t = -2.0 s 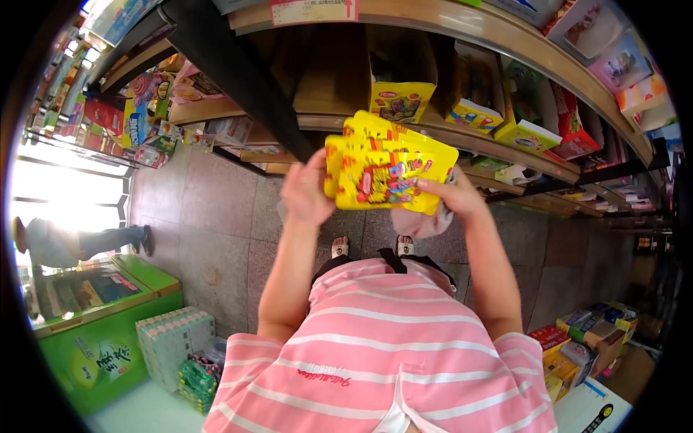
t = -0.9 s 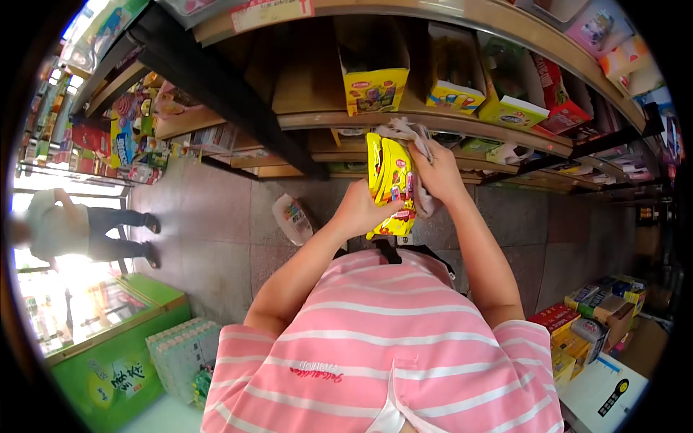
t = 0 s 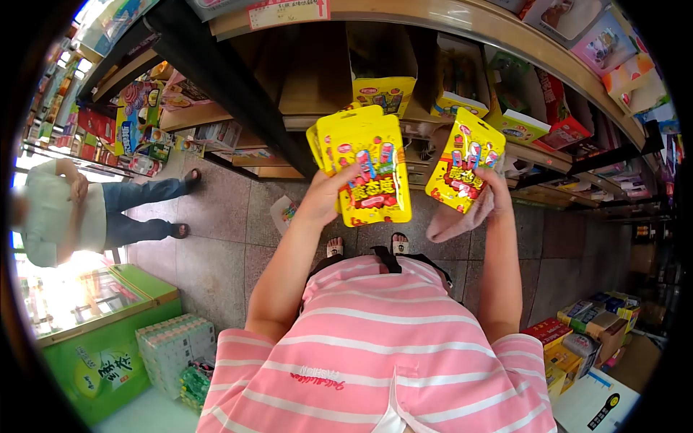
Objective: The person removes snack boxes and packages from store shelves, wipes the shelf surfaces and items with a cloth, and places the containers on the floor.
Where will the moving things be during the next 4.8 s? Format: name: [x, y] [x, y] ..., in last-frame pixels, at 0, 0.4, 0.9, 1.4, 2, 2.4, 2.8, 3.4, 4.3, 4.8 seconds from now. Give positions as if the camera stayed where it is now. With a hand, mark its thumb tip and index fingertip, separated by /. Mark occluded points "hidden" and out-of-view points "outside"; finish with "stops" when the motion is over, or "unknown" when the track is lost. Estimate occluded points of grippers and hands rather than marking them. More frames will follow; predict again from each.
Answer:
stack of yellow snack packets: [366, 165] [379, 170] [367, 185] [361, 156] [362, 156] [304, 152] [326, 169] [310, 136] [299, 147] [335, 165]
pinkish-gray cleaning cloth: [460, 214] [419, 212] [374, 141] [406, 195] [377, 221] [405, 158] [380, 139] [391, 183] [402, 215] [393, 215]
left hand: [360, 168]/[368, 153] [372, 174]/[381, 158] [375, 188]/[378, 177] [360, 166]/[355, 149] [349, 155]/[359, 137] [300, 151]/[305, 142] [312, 162]/[316, 150] [289, 133]/[289, 124] [258, 139]/[281, 124] [290, 140]/[315, 131]
right hand: [475, 172]/[469, 152] [398, 177]/[398, 156] [378, 159]/[382, 142] [390, 175]/[390, 163] [384, 146]/[385, 128] [404, 132]/[405, 119] [374, 130]/[368, 123] [380, 177]/[376, 149] [403, 162]/[397, 145] [378, 170]/[372, 154]

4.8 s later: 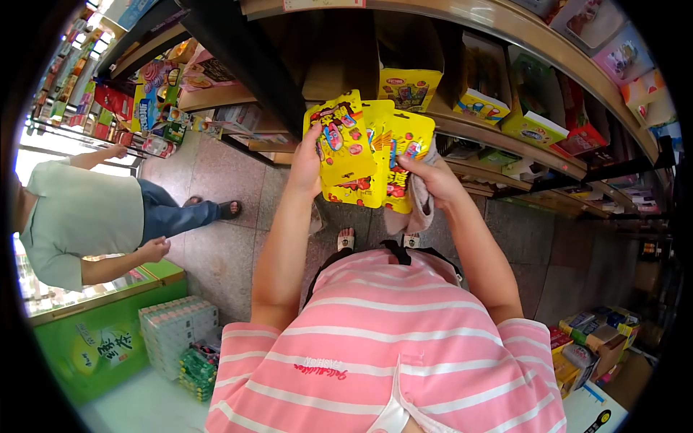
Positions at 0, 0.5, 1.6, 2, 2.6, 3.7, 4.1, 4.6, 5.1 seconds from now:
stack of yellow snack packets: [360, 152] [363, 152] [359, 148] [369, 142] [360, 176] [346, 128] [342, 128] [311, 123] [291, 163]
pinkish-gray cleaning cloth: [414, 206] [405, 195] [419, 158] [441, 171] [379, 121] [402, 171] [382, 188] [372, 166] [498, 70]
left hand: [316, 123]/[341, 117] [340, 137]/[354, 132] [340, 126]/[351, 125] [307, 135]/[344, 135] [364, 175]/[364, 173] [337, 120]/[336, 112] [338, 132]/[289, 101] [318, 148]/[303, 117] [288, 181]/[286, 158]
right hand: [402, 159]/[396, 144] [384, 171]/[382, 150] [394, 164]/[409, 154] [437, 135]/[440, 132] [357, 119]/[373, 102] [387, 161]/[382, 143] [358, 161]/[361, 142] [333, 149]/[335, 136] [419, 41]/[416, 25]

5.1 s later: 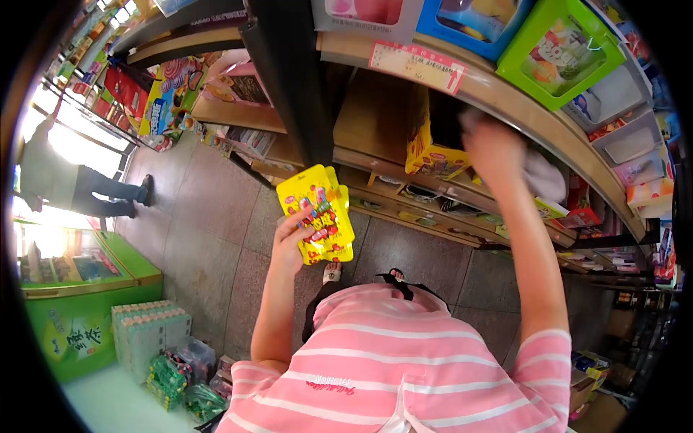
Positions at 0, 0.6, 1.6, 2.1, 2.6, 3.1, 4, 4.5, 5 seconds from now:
stack of yellow snack packets: [317, 214] [362, 194] [385, 228] [362, 222] [370, 214] [381, 206] [385, 192] [362, 164] [343, 213]
pinkish-gray cleaning cloth: [536, 173] [457, 130] [462, 272] [407, 210] [422, 206] [442, 225] [394, 258] [344, 184] [379, 271]
left hand: [312, 232]/[312, 208] [376, 213]/[371, 197] [378, 230]/[387, 227] [379, 235]/[375, 231] [367, 220]/[368, 223] [352, 199]/[370, 197] [362, 190]/[376, 190] [354, 213]/[358, 223] [321, 212]/[333, 224]
right hand: [474, 126]/[475, 107] [460, 97]/[466, 90] [441, 254]/[428, 228] [403, 243]/[412, 209] [426, 181]/[428, 170] [446, 213]/[450, 201] [418, 275]/[412, 265] [373, 221]/[370, 198] [382, 224]/[366, 206]

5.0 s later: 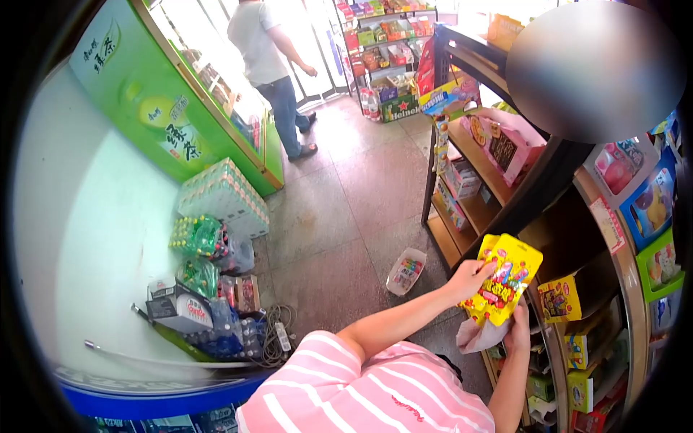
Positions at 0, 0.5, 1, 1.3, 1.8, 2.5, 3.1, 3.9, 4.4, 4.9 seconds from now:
stack of yellow snack packets: [502, 277] [516, 275] [520, 273] [516, 271] [540, 259] [569, 267] [567, 264] [553, 268] [485, 293] [499, 273]
pinkish-gray cleaning cloth: [482, 333] [494, 333] [526, 325] [608, 346] [595, 334] [578, 308] [570, 354] [541, 408] [506, 345] [502, 368]
pair of yellow snack packets: hidden hidden hidden hidden hidden hidden [590, 315] [566, 380] [532, 308] [497, 283]
left hand: [493, 265]/[489, 279] [509, 276]/[511, 228] [513, 278]/[516, 273] [514, 272]/[516, 270] [537, 265]/[539, 261] [576, 283]/[566, 269] [565, 279]/[559, 274] [564, 264]/[548, 263] [482, 271]/[487, 288] [495, 273]/[496, 277]
right hand: [518, 303]/[513, 288] [523, 301]/[522, 285] [523, 316]/[535, 306] [597, 343]/[604, 341] [568, 294]/[587, 277] [554, 271]/[565, 264] [620, 308]/[614, 296] [585, 390]/[589, 366] [553, 315]/[548, 292] [509, 296]/[510, 292]

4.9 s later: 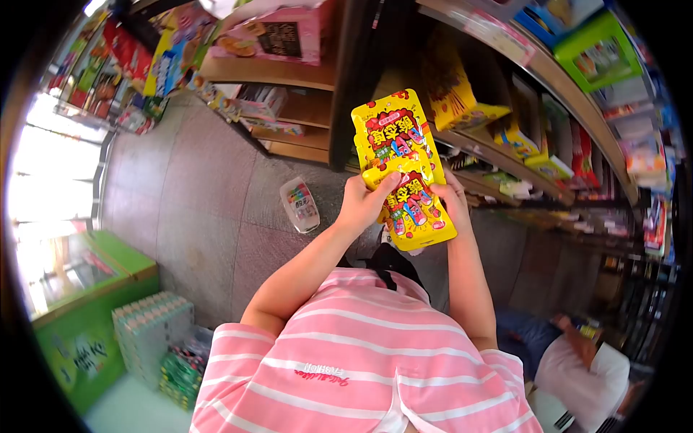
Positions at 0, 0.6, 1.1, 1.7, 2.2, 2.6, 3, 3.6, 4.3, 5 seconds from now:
stack of yellow snack packets: [398, 168] [410, 176] [439, 168] [439, 164] [429, 168] [399, 157] [466, 113] [460, 129] [448, 136] [333, 219]
pinkish-gray cleaning cloth: [485, 238] [502, 262] [505, 241] [482, 238] [480, 179] [523, 163] [510, 209] [482, 221] [488, 192] [531, 217]
large yellow cardboard snack box: [468, 87] [468, 87] [468, 87] [468, 87] [468, 87] [469, 101] [466, 151] [464, 124] [447, 128] [334, 214]
pair of yellow snack packets: [406, 179] [494, 206] [463, 189] [455, 182] hidden hidden hidden hidden hidden hidden
left hand: [397, 175]/[398, 172] [409, 155]/[412, 159] [427, 151]/[438, 149] [446, 158]/[440, 148] [445, 168]/[440, 157] [400, 143]/[400, 133] [485, 80]/[480, 81] [479, 150]/[468, 134] [435, 143]/[421, 138] [306, 247]/[311, 242]
right hand: [431, 181]/[427, 175] [526, 223]/[517, 218] [509, 193]/[499, 192] [492, 200]/[493, 200] [471, 216]/[480, 193] [509, 136]/[515, 106] [500, 171]/[507, 168] [483, 185]/[490, 188] [471, 199]/[482, 182] [545, 204]/[553, 190]

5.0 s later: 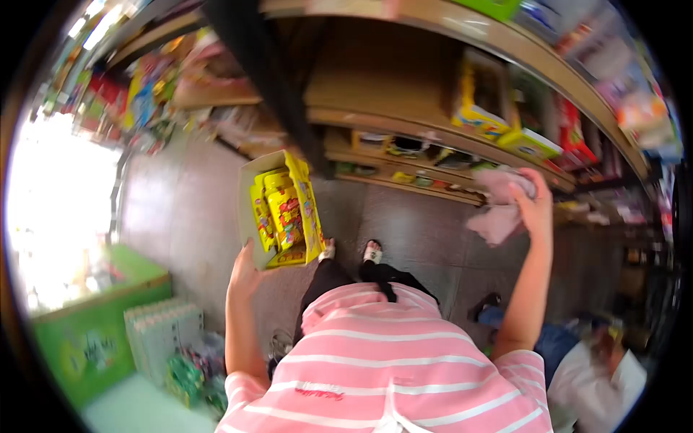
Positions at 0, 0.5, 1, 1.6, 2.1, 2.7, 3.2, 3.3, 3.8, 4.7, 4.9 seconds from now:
stack of yellow snack packets: [280, 214] [252, 253] [265, 243] [273, 230] hidden hidden hidden hidden hidden hidden hidden
pinkish-gray cleaning cloth: [498, 204] [493, 166] [471, 203] [462, 207] [449, 176] [503, 200] [518, 126] [499, 107] [503, 115] [510, 129] [502, 121]
large yellow cardboard snack box: [281, 210] [249, 249] [262, 239] [276, 230] [276, 230] [276, 230] [276, 230] [276, 230] hidden hidden hidden
small yellow and blue candy box: [482, 97] [482, 97] [482, 97] [482, 97] [465, 103] [445, 105] [454, 110] [458, 99] [440, 104] [449, 112] [446, 117]
left hand: [250, 238]/[261, 236] [244, 271]/[249, 269] [261, 255]/[265, 254] [273, 243]/[265, 244] [385, 150]/[387, 141] [460, 120]/[443, 92] [467, 110]/[457, 83] [472, 126]/[466, 112] [459, 143]/[448, 142] [464, 128]/[463, 88] [459, 143]/[453, 107]
right hand: [514, 185]/[525, 169] [483, 130]/[499, 113] [483, 173]/[493, 162] [476, 185]/[485, 177] [454, 141]/[463, 133] [507, 184]/[521, 176] [525, 121]/[540, 112] [498, 103]/[509, 87] [448, 108]/[446, 107] [517, 112]/[523, 97] [504, 105]/[512, 87]

